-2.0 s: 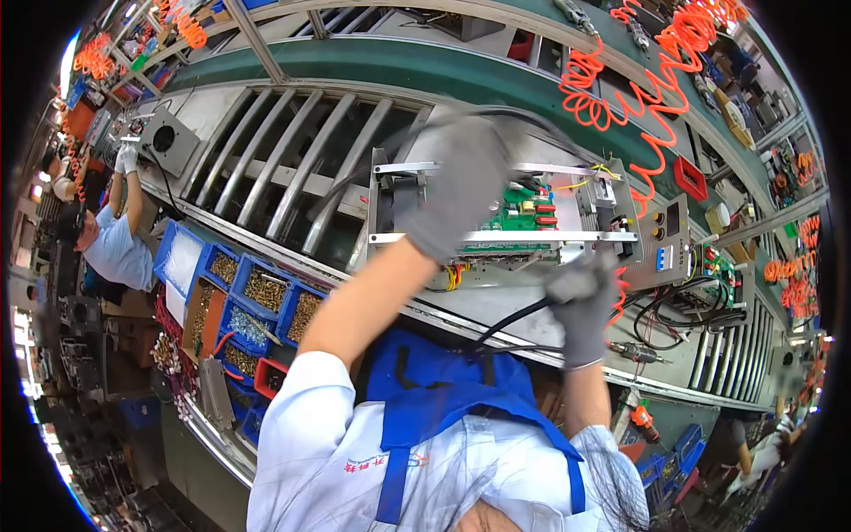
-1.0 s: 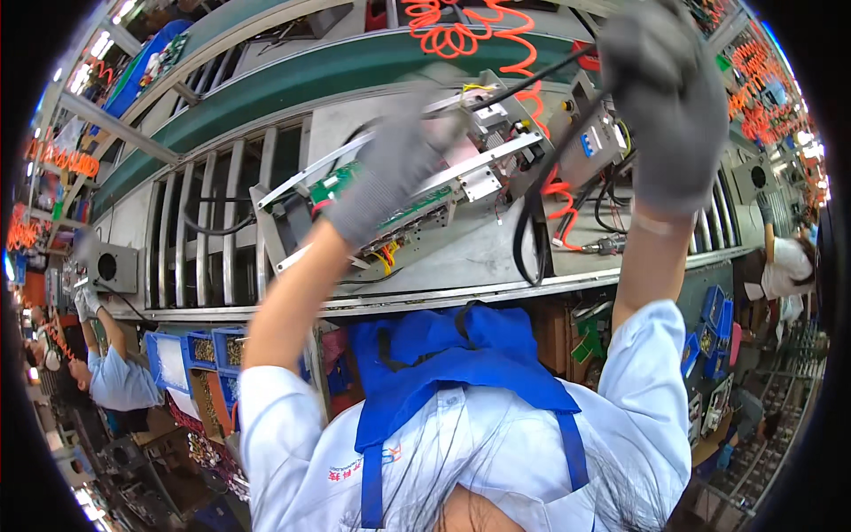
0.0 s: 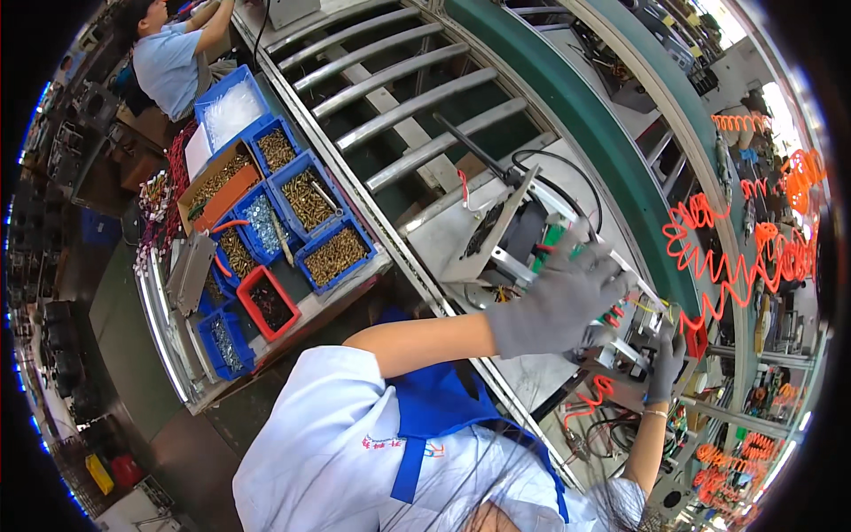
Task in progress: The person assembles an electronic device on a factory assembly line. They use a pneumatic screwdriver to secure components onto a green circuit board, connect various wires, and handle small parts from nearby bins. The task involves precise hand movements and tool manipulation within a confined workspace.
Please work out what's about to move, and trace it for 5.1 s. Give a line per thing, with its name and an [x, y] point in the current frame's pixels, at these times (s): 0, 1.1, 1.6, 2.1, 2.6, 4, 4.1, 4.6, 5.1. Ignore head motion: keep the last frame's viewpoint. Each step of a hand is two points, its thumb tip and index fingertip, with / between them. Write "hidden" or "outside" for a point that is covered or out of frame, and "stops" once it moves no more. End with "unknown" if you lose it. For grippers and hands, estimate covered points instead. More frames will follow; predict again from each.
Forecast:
electronic chassis with green board and top rails: [565, 273] [536, 244] [440, 106] [373, 43] stops
electronic chassis with green board and white breaker: [673, 411] [673, 411] [673, 411] [673, 411] [673, 411] [675, 413] [669, 402] [638, 304] [616, 282]
light gray pallet board: [512, 313] [520, 266] [440, 194] [379, 125] [410, 85] stops
gray pallet board: [596, 432] [596, 432] [596, 432] [596, 432] [596, 432] [605, 432] [596, 421] [570, 346] [553, 325]
pneumatic screwdriver: [580, 447] [580, 447] [580, 447] [580, 447] [580, 447] [599, 486] [623, 506] [627, 459] [576, 397]
long black power cable: [572, 166] [343, 77] stops
left hand: [603, 314]/[622, 266] [420, 159]/[431, 169] [345, 223]/[348, 214] [330, 283]/[345, 280] [426, 273]/[431, 276] [649, 383]/[666, 384] [644, 371]/[669, 368] [596, 266]/[590, 223] [532, 236]/[514, 174]
right hand: [665, 336]/[673, 331] [660, 312]/[644, 308] [558, 138]/[547, 142] [448, 54]/[448, 52] [500, 328]/[503, 324] [583, 479]/[607, 475] [611, 496]/[629, 500] [620, 458]/[629, 460] [558, 394]/[582, 382]

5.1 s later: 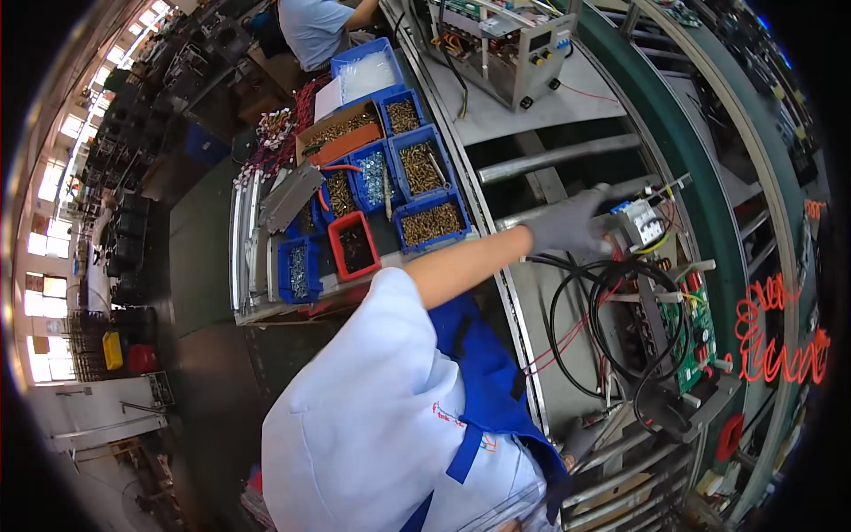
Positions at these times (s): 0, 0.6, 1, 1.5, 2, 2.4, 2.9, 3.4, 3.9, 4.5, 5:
electronic chassis with green board and white breaker: [665, 306] [655, 288] [655, 288] [655, 288] [655, 288] [655, 288] [655, 288] [655, 288] [655, 288] [656, 294] [652, 286]
gray pallet board: [598, 339] [580, 319] stops
pneumatic screwdriver: [596, 428] [588, 421] [583, 415] [576, 407] stops
orange insulating sheets: [346, 144] [364, 142] [363, 91] [577, 327] [565, 311] [550, 279] [531, 491] [485, 520] hidden hidden hidden
orange insulating sheets: hidden hidden hidden hidden [335, 141] [491, 177] [530, 489] [484, 520] hidden hidden hidden
coiled black power cable: [618, 326] [618, 326] [618, 326] [618, 326] [618, 326] [618, 326] [618, 326] [618, 326] [618, 326] [618, 326] [612, 298]
black sleeved wires with white connector: [552, 262] [552, 262] [552, 262] [552, 262] [552, 262] [552, 262] [552, 262] [552, 262] [552, 262] [552, 262] [528, 256]
left hand: [598, 234]/[594, 177] [354, 158]/[348, 145] [367, 92]/[372, 89] [408, 118]/[409, 107] [317, 148]/[318, 144] [488, 173]/[499, 134] [569, 450]/[596, 435] [542, 406]/[548, 395] [539, 254]/[530, 217] [568, 227]/[565, 215] [553, 270]/[557, 251]
right hand: [580, 420]/[607, 417] [569, 423]/[584, 419] [546, 326]/[569, 314] [573, 336]/[568, 318] [564, 321]/[556, 308] [547, 296]/[549, 283] [520, 496]/[524, 493] [492, 522]/outside [533, 525]/outside [671, 404]/[690, 413] [659, 310]/[675, 295]

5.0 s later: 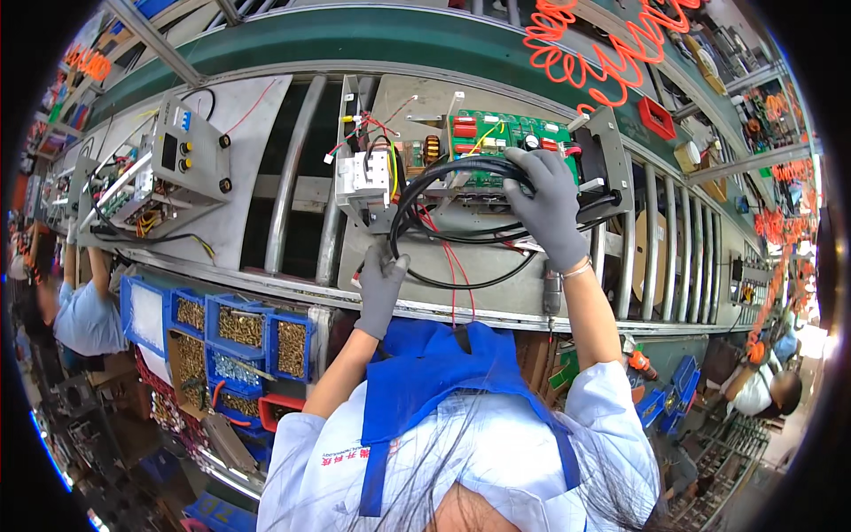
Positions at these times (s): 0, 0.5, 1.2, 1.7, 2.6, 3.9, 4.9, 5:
coiled black power cable: [465, 213] [452, 287] [461, 288] stops
left hand: [403, 258]/[387, 240] [374, 294]/[368, 270] [400, 231]/[411, 220] [431, 221]/[420, 203] [407, 201]/[398, 200] [407, 288]/[383, 267] [301, 361]/[298, 352] [296, 360]/[294, 355]
right hand: [510, 186]/[507, 161] [505, 314]/[489, 290] [401, 258]/[390, 222] [430, 253]/[425, 221] [417, 244]/[407, 240] [395, 224]/[391, 218] [438, 281]/[440, 259] [476, 291]/[483, 270]

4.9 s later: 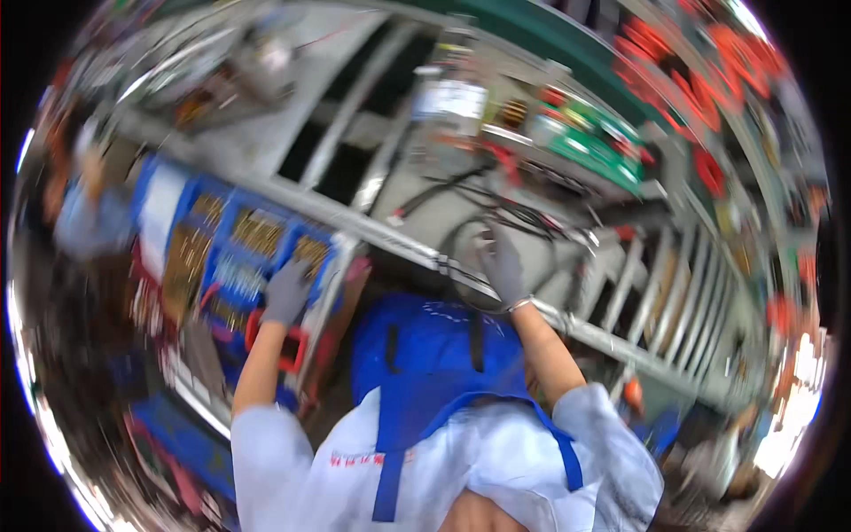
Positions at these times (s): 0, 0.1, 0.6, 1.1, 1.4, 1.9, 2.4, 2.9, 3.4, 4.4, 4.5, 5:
pneumatic screwdriver: [574, 282] [574, 282] [586, 281] [666, 316] [623, 312] [510, 315] [457, 335] [464, 326] [484, 328] [453, 282] [453, 276] [443, 262]
black sleeved wires with white connector: [425, 197] [425, 197] [425, 197] [425, 197] [425, 197] [425, 197] [425, 197] [450, 190] [486, 233] [476, 221] stops
left hand: [310, 278]/[311, 269] [305, 276]/[305, 270] [285, 266]/[287, 257] [593, 306]/[592, 297] [587, 241]/[597, 253] [428, 213]/[435, 211] [427, 224]/[431, 236] [428, 204]/[419, 188] [488, 244]/[479, 235] [450, 178]/[448, 178] stops
right hand: [481, 246]/[489, 226] [515, 269]/[527, 251] [576, 285]/[593, 280] [672, 319]/[665, 310] [603, 313]/[649, 286] [530, 335]/[489, 301] [452, 365]/[447, 312] [461, 355]/[457, 304] [473, 361]/[478, 307] [443, 294]/[451, 265] [443, 288]/[449, 260] [431, 268]/[443, 244]

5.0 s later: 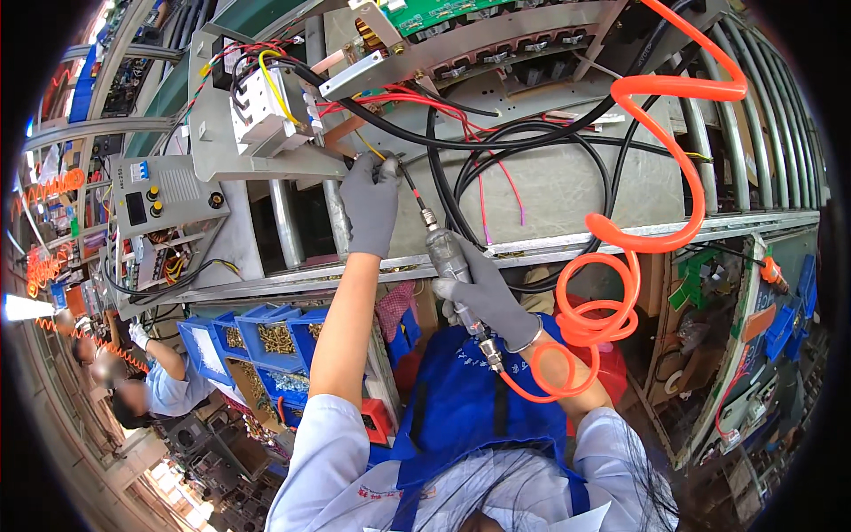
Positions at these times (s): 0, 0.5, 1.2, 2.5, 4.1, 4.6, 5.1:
pneumatic screwdriver: [451, 266] [436, 262] [428, 261] [577, 224] [571, 206] stops
black sleeved wires with white connector: hidden hidden hidden hidden [505, 134] [609, 124] [582, 32]
left hand: [392, 159]/[388, 159] [393, 161]/[390, 159] [393, 154]/[376, 153] [430, 203]/[442, 204] [429, 124]/[427, 115] [477, 195]/[451, 154] [558, 66]/[542, 22]
right hand: [438, 286]/[443, 240] [419, 285]/[446, 229] [410, 280]/[441, 232] [624, 204]/[576, 204] [493, 106]/[495, 99] [686, 140]/[690, 117] [567, 23]/outside

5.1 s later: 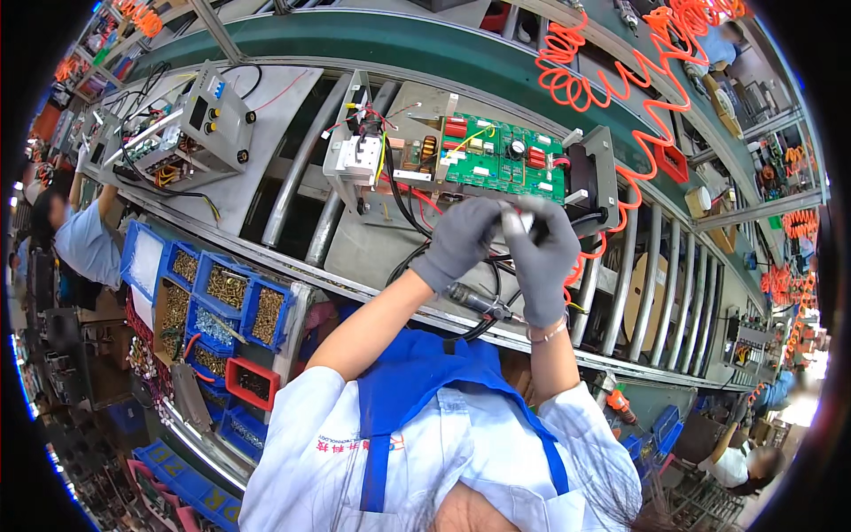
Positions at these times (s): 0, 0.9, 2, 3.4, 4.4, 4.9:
black sleeved wires with white connector: [512, 219] [493, 194] [500, 193] [495, 201] [491, 196] [485, 197]
thin yellow looped wire: [472, 137] hidden hidden [436, 173] [439, 173] [448, 179]
left hand: [497, 226]/[502, 206] [449, 148]/[456, 137] [485, 126]/[481, 110] [441, 192]/[434, 179] [441, 198]/[439, 181] [441, 199]/[438, 184]
right hand: [503, 219]/[513, 202] [461, 155]/[465, 127] [522, 144]/[513, 156] [488, 155]/[494, 152] [485, 159]/[490, 150] [485, 157]/[487, 156]

